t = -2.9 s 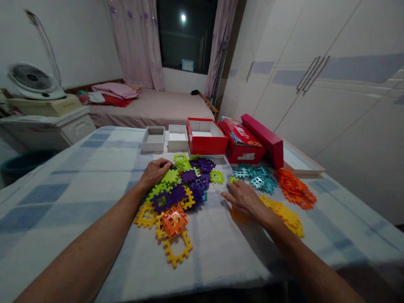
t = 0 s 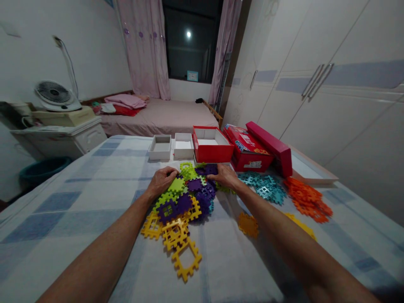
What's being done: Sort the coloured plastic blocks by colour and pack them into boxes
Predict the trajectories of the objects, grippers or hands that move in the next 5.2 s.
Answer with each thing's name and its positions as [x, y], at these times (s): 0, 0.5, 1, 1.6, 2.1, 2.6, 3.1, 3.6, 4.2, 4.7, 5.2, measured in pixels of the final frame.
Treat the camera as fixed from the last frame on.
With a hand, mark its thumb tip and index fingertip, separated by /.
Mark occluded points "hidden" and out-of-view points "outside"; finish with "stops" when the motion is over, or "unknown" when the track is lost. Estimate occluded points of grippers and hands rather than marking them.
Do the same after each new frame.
bunch of purple blocks: [209, 170] [215, 166] [202, 179] [200, 175] [216, 232] [215, 237] stops
orange frame block: hidden hidden hidden hidden hidden hidden hidden hidden [179, 193] [193, 173] [163, 192]
left hand: [177, 172]/[179, 174] [177, 172]/[179, 175] [177, 172]/[179, 174] [177, 172]/[180, 174] [177, 172]/[180, 174] [177, 172]/[180, 174] [173, 166]/[176, 168] [167, 161]/[174, 165] [153, 154]/[169, 163] stops
right hand: [208, 175]/[213, 169] [216, 166]/[215, 167] [203, 184]/[201, 184] [202, 178]/[202, 174] [221, 236]/[215, 229] [208, 185]/[209, 184] [192, 170]/[193, 172] [177, 172]/[175, 174] [178, 200]/[182, 186] [193, 173]/[193, 175] [164, 194]/[168, 194]

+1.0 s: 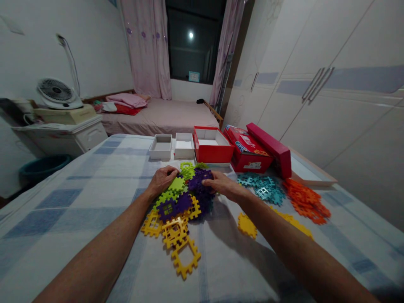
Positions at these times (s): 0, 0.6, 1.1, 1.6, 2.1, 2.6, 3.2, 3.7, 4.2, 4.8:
bunch of purple blocks: [202, 178] [200, 175] [215, 232] [214, 236] stops
orange frame block: hidden hidden hidden hidden hidden hidden [179, 192] [193, 173] [163, 191] [220, 182]
orange lattice block: hidden hidden hidden hidden hidden [163, 193] [163, 193] [163, 193] [160, 197] [218, 185]
left hand: [177, 172]/[180, 174] [177, 171]/[180, 174] [177, 172]/[180, 173] [177, 171]/[180, 174] [174, 165]/[177, 168] [168, 160]/[175, 164] [154, 153]/[170, 163] [155, 153]/[169, 162] [154, 154]/[169, 163] [159, 156]/[170, 164]
right hand: [203, 183]/[201, 183] [202, 178]/[202, 174] [221, 235]/[214, 228] [208, 184]/[209, 184] [192, 170]/[193, 172] [178, 171]/[175, 173] [178, 199]/[183, 186] [194, 172]/[193, 175] [164, 193]/[168, 193] [224, 185]/[225, 182]

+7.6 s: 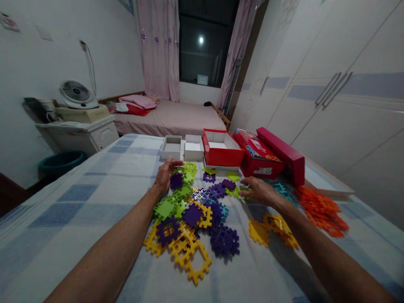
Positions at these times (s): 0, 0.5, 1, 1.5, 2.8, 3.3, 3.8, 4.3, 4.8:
flat lime green block: [210, 171] [210, 171] [209, 171] [226, 169] [234, 176] hidden hidden hidden hidden
bunch of lime green blocks: [189, 170] [189, 170] [189, 170] [189, 170] [187, 169] [236, 168] stops
solid purple block: [229, 184] [229, 184] [229, 184] [229, 184] [229, 184] [229, 184] [227, 184] [232, 178] [233, 216]
right hand: [240, 190]/[240, 184] [243, 190]/[241, 183] [211, 176]/[213, 172] [229, 165]/[229, 167] [186, 178]/[186, 166] [235, 173]/[235, 168] [228, 185]/[230, 183] [236, 177]/[233, 178] [228, 197]/[222, 185]

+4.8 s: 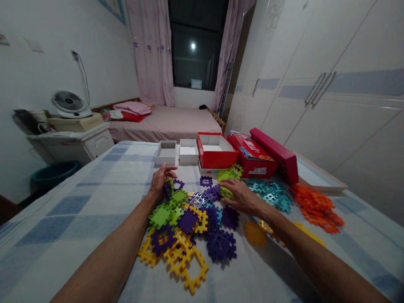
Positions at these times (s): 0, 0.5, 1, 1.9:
purple lattice block: [213, 194] [210, 190] [205, 196] [177, 245]
right hand: [223, 199]/[217, 187] [215, 191]/[212, 189] [215, 196]/[208, 188] [223, 201]/[214, 189]

